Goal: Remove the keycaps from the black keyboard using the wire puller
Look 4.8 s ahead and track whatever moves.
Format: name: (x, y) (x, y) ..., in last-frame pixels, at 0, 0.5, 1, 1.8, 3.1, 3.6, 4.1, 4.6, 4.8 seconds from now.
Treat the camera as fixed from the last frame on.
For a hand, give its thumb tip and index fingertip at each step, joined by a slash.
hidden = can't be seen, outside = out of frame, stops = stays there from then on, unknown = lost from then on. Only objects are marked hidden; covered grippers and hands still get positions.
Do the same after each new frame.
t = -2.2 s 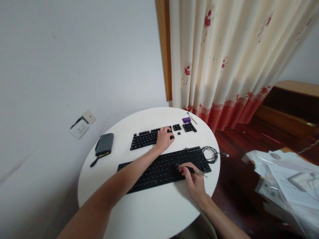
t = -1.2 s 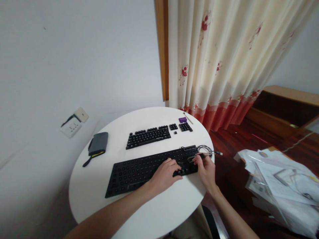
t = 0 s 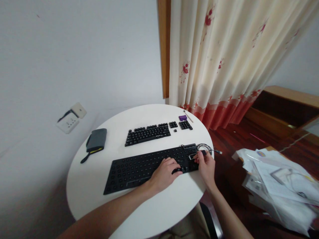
wire keycap puller with black handle: (202, 153) (190, 162) (181, 164) (181, 161) (187, 158) (191, 157) (191, 157) (191, 157) (196, 156)
left hand: (182, 174)/(182, 170) (182, 177)/(179, 169) (181, 176)/(180, 171) (180, 173)/(180, 171) (180, 169)/(183, 166) (177, 137)/(177, 135) (175, 134)/(174, 133) stops
right hand: (199, 151)/(198, 155) (185, 163)/(184, 165) (178, 167)/(178, 171) (181, 162)/(181, 167) (185, 161)/(183, 166) (189, 158)/(185, 164) (189, 159)/(185, 164) (189, 159)/(185, 164) (195, 157)/(191, 160)

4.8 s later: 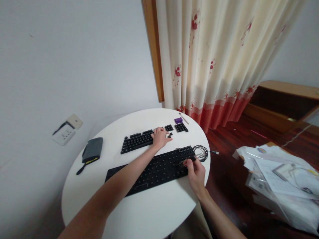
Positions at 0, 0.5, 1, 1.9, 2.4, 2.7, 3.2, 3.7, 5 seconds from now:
wire keycap puller with black handle: (191, 159) (180, 162) (180, 168) (181, 162) (185, 161) (185, 161) (188, 160) (187, 161) (194, 158)
black keycap: hidden hidden hidden hidden hidden hidden (170, 145) (173, 138) (171, 136)
left hand: (172, 138)/(169, 135) (173, 161)/(177, 162) (171, 170)/(178, 173) (179, 175)/(178, 174) (179, 173)/(181, 169) (181, 175)/(182, 170) (173, 148)/(171, 146) (176, 139)/(175, 138) (172, 146)/(173, 144)
right hand: (190, 160)/(186, 164) (180, 165)/(182, 169) (178, 172)/(179, 177) (179, 163)/(182, 170) (183, 163)/(184, 169) (183, 164)/(184, 170) (186, 161)/(184, 167) (185, 163)/(183, 169) (193, 159)/(191, 160)

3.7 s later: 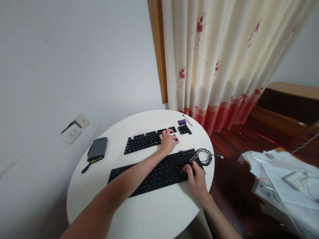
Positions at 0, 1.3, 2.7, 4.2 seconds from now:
wire keycap puller with black handle: (190, 164) (197, 162) (189, 164) (194, 162)
left hand: (179, 141)/(178, 140) (175, 148)/(176, 146) (186, 177)/(186, 174) (182, 139)/(180, 139)
right hand: (188, 166)/(186, 172) (196, 162)/(195, 164) (187, 165)/(190, 171) (193, 163)/(190, 167)

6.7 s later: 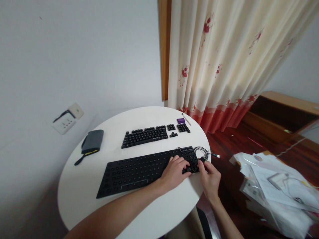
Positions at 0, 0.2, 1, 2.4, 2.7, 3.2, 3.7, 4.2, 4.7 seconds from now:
wire keycap puller with black handle: (202, 160) (202, 161) (198, 166) (192, 166) (196, 164) (200, 164) (201, 168) (201, 166) (201, 162)
left hand: (191, 174)/(190, 169) (190, 174)/(190, 169) (189, 174)/(189, 171) (187, 174)/(186, 172) (190, 175)/(187, 171) (190, 173)/(188, 169) (190, 170)/(192, 165) (189, 166)/(191, 164) (190, 167)/(191, 161)
right hand: (200, 162)/(203, 172) (200, 163)/(201, 174) (194, 165)/(198, 173) (189, 167)/(188, 171) (192, 164)/(190, 166) (196, 161)/(194, 166) (197, 165)/(194, 165) (196, 164)/(193, 161) (196, 159)/(191, 160)

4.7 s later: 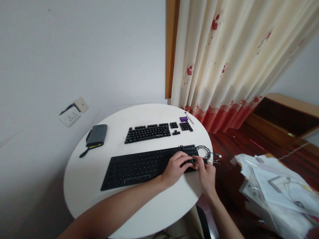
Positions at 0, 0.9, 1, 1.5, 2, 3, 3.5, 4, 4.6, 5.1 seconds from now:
wire keycap puller with black handle: (203, 161) (203, 161) (203, 161) (204, 162) (202, 163) (207, 164) (206, 163) (206, 163) (214, 164) (207, 158)
wide black keycap: hidden (190, 160) (191, 159) (191, 160) (191, 161) (194, 139) (186, 131) (186, 129) (186, 128) (186, 131)
left hand: (192, 164)/(193, 159) (193, 164)/(193, 159) (194, 164)/(193, 158) (193, 164)/(193, 160) (193, 164)/(194, 160) (193, 140)/(192, 138) (187, 133)/(185, 132) (188, 131)/(186, 131) (187, 128)/(186, 127) (193, 159)/(197, 162)
right hand: (199, 157)/(193, 158) (199, 158)/(192, 157) (201, 158)/(194, 157) (201, 160)/(194, 157) (198, 159)/(192, 156) (205, 159)/(197, 157) (204, 159)/(196, 158) (204, 159)/(196, 158) (210, 160)/(204, 159) (202, 157)/(201, 159)

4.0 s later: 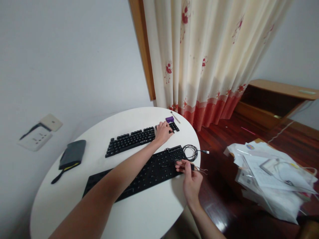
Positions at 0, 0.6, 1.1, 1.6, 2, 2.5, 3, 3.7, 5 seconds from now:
wire keycap puller with black handle: (191, 166) (198, 165) (192, 160) (190, 162) (190, 163) (191, 162) (195, 160) (190, 156) (192, 157)
black keycap: hidden hidden hidden hidden hidden hidden hidden (179, 159) (176, 136)
left hand: (174, 132)/(172, 133) (171, 130)/(171, 129) (179, 163)/(183, 165) (179, 166)/(184, 167) (179, 169)/(185, 167) (185, 173)/(185, 168) (187, 171)/(188, 166) (179, 161)/(182, 159) (178, 138)/(178, 137)
right hand: (188, 162)/(182, 162) (194, 162)/(189, 161) (187, 160)/(186, 162) (186, 161)/(185, 163) (187, 164)/(186, 167) (187, 164)/(187, 168) (192, 160)/(190, 166) (186, 156)/(183, 158) (189, 157)/(183, 160)

